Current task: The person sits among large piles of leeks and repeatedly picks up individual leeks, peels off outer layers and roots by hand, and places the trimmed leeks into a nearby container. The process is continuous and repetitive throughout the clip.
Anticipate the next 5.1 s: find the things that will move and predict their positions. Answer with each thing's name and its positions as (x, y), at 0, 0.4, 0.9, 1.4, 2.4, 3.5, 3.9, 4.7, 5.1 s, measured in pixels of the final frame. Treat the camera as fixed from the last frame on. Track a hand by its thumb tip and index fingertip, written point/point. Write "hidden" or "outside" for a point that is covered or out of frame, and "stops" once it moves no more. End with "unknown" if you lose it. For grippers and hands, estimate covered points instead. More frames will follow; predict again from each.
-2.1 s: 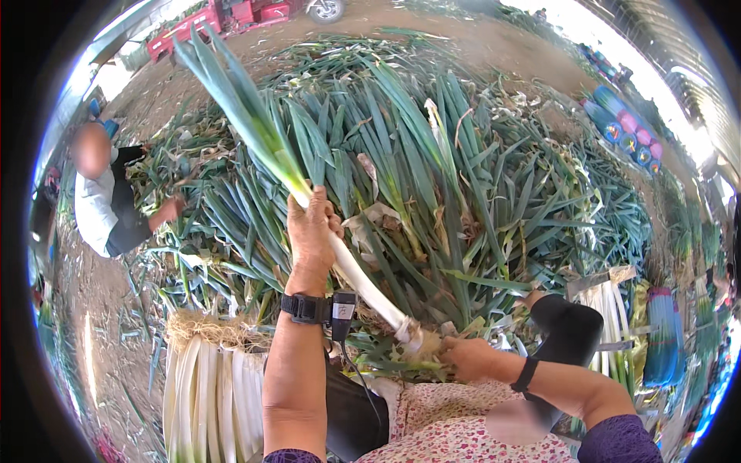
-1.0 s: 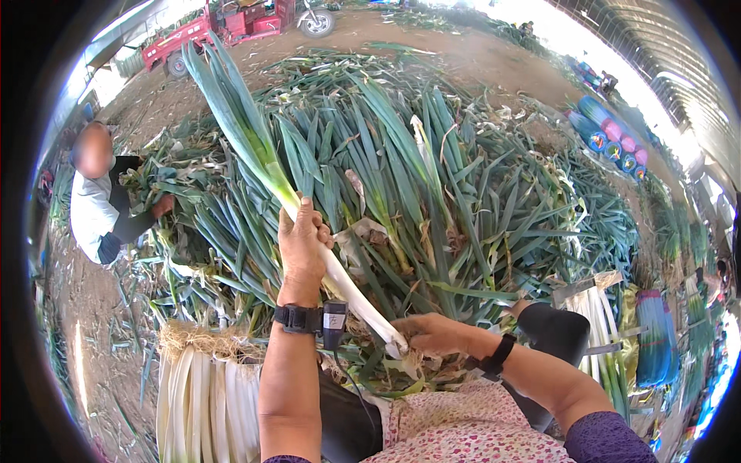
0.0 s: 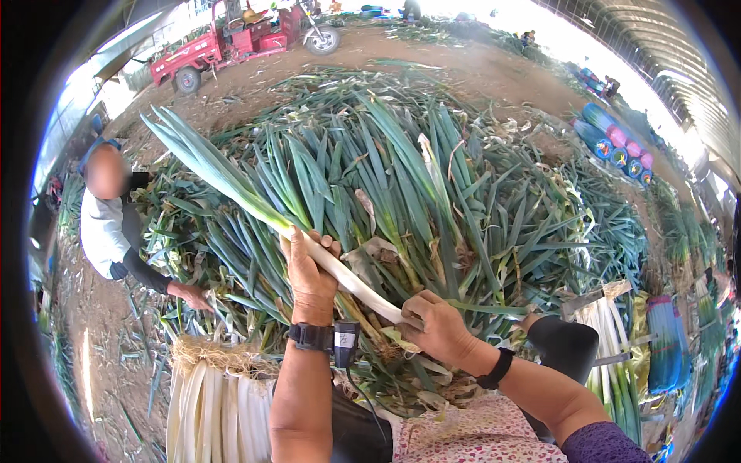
leek with white stalk: (285, 229) (285, 234) (296, 232) (286, 240) (291, 235) (656, 382) (636, 387) hidden hidden
left hand: (292, 228)/(296, 227) (297, 231)/(302, 235) (322, 232)/(317, 238) (296, 226)/(294, 237) (298, 229)/(302, 230) (401, 331)/(396, 327) (414, 321)/(416, 310) (413, 296)/(410, 303) (395, 265)/(399, 271)
right hand: (405, 328)/(410, 315) (396, 339)/(400, 330) (390, 334)/(394, 326) (413, 395)/(413, 386) (470, 374)/(467, 355) (653, 396)/(659, 383) (632, 394)/(638, 386) (650, 318)/(651, 313) (477, 293)/(480, 280)

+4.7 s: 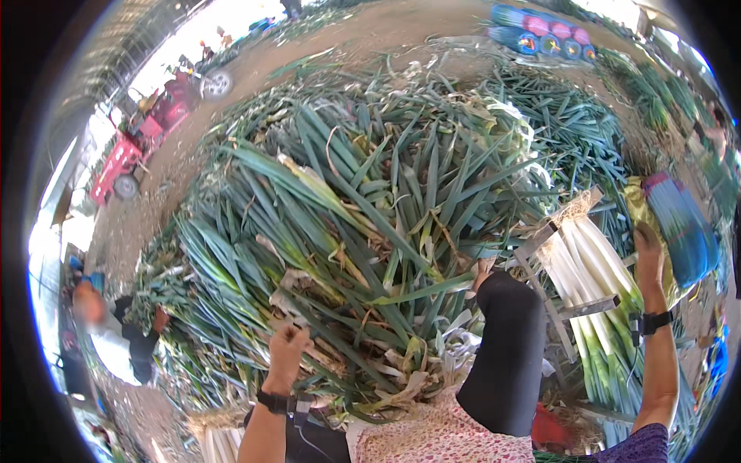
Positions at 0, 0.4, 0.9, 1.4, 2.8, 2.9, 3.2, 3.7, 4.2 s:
leek with long green leaves: hidden hidden (335, 281) (290, 277) (215, 322) (217, 318) (223, 323) (220, 324) (191, 336)
left hand: (303, 330)/(306, 337) (278, 309)/(285, 312) (253, 317)/(260, 319) (254, 316)/(259, 315) (224, 328)/(238, 314) (225, 326)/(239, 313) (235, 320)/(239, 315) (227, 318)/(225, 313) (189, 321)/(189, 328)
right hand: (638, 234)/(638, 224) (392, 288)/(395, 269) (362, 319)/(366, 307) (332, 335)/(335, 328) (250, 357)/(245, 330) (249, 358)/(245, 332) (252, 354)/(250, 340) (287, 370)/(289, 357) (350, 381)/(353, 372)

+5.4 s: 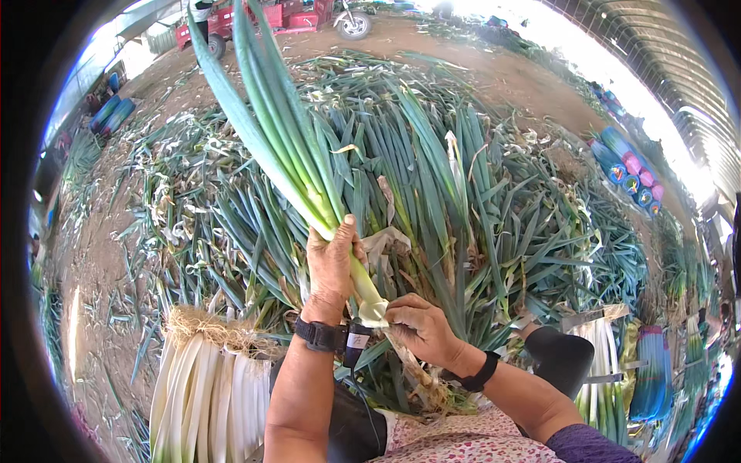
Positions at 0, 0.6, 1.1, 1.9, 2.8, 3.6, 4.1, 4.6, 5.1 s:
leek with long green leaves: (329, 226) (313, 222) (268, 225) (334, 214) (274, 230) (284, 203) (290, 203) (287, 195) (286, 193)
left hand: (351, 218)/(344, 222) (335, 210)/(334, 212) (283, 202)/(292, 212) (356, 217)/(349, 217) (293, 220)/(287, 219) (311, 205)/(311, 201) (319, 209)/(319, 202) (307, 211)/(314, 196) (296, 197)/(311, 192)
right hand: (388, 325)/(391, 316) (402, 376)/(401, 372) (453, 368)/(456, 363) (391, 326)/(396, 313) (501, 429)/(494, 428) (393, 342)/(394, 333) (392, 341)/(394, 336) (419, 374)/(421, 371) (434, 390)/(432, 382)

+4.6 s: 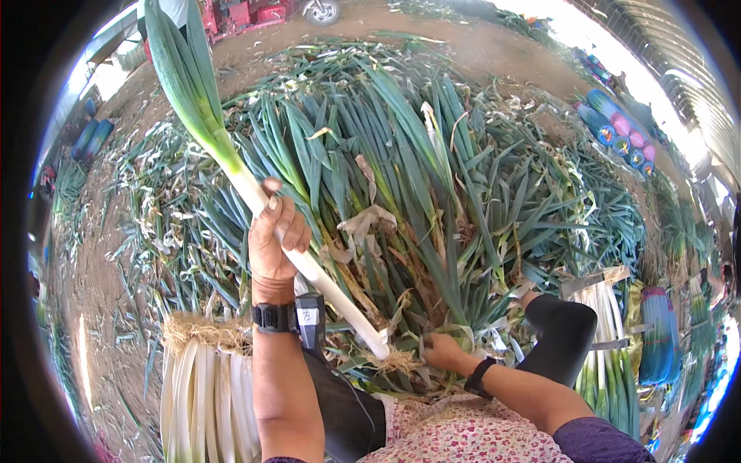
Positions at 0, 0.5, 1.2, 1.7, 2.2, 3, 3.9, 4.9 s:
leek with long green leaves: (248, 188) (251, 185) (305, 193) (293, 203) (432, 203) (632, 385) hidden hidden
left hand: (270, 199)/(276, 183) (261, 188)/(277, 181) (331, 199)/(319, 189) (312, 199)/(305, 201) (430, 258)/(426, 245) (418, 278)/(414, 266) (348, 219)/(348, 225) (262, 224)/(271, 230)
right hand: (416, 354)/(419, 350) (433, 368)/(431, 361) (384, 331)/(391, 321) (418, 381)/(419, 373) (446, 277)/(434, 250) (628, 392)/(634, 381) (639, 288)/(637, 282) (368, 269)/(368, 275)

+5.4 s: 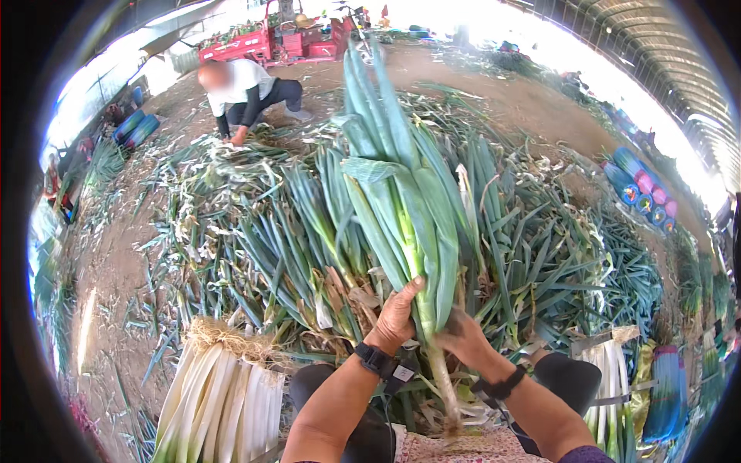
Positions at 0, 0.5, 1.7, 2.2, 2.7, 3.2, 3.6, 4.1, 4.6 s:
leek with broad green leaves: (417, 264) (391, 257) (415, 262) (398, 261) (405, 261) (399, 282) (324, 269) (334, 258) (359, 256)
left hand: (421, 279)/(428, 271) (393, 251)/(400, 254) (423, 274)/(424, 268) (404, 267)/(405, 255) (405, 261)/(410, 250) (417, 287)/(419, 288) (329, 254)/(329, 260) (329, 247)/(341, 251) (350, 245)/(368, 239)
right hand: (431, 337)/(431, 309) (451, 373)/(458, 362) (420, 316)/(427, 305) (433, 312)/(453, 278) (426, 317)/(425, 307) (471, 312)/(456, 324) (536, 420)/(527, 430) (504, 380)/(515, 361) (426, 373)/(438, 347)

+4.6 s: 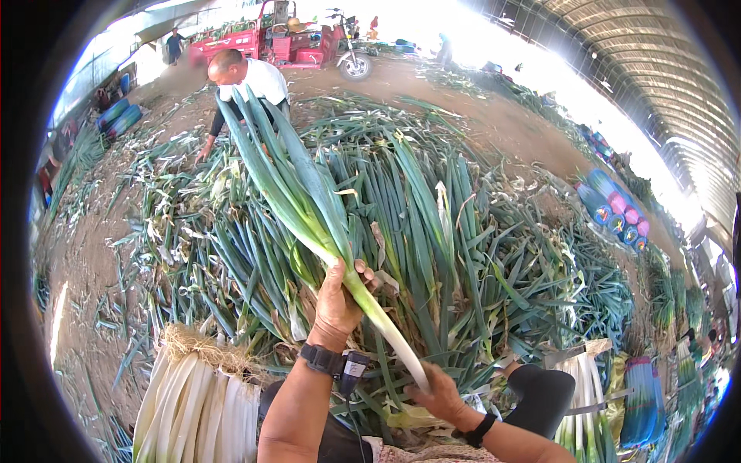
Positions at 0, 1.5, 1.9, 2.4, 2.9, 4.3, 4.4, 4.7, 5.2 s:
leek with broad green leaves: (343, 269) (372, 275) (325, 272) (288, 273) (351, 271) (328, 279) (338, 276) (553, 344) (626, 434)
left hand: (336, 258)/(353, 252) (349, 260)/(384, 263) (299, 248)/(325, 251) (265, 243)/(285, 251) (359, 265)/(369, 266) (332, 264)/(328, 265) (349, 274)/(346, 274) (503, 378)/(506, 370) (488, 364)/(494, 354)
right hand: (407, 386)/(417, 361) (411, 318)/(407, 323) (494, 362)/(482, 363) (502, 441)/(502, 436) (421, 395)/(424, 372) (482, 435)/(482, 416) (485, 426)/(484, 404) (518, 379)/(518, 358) (625, 436)/(628, 428)

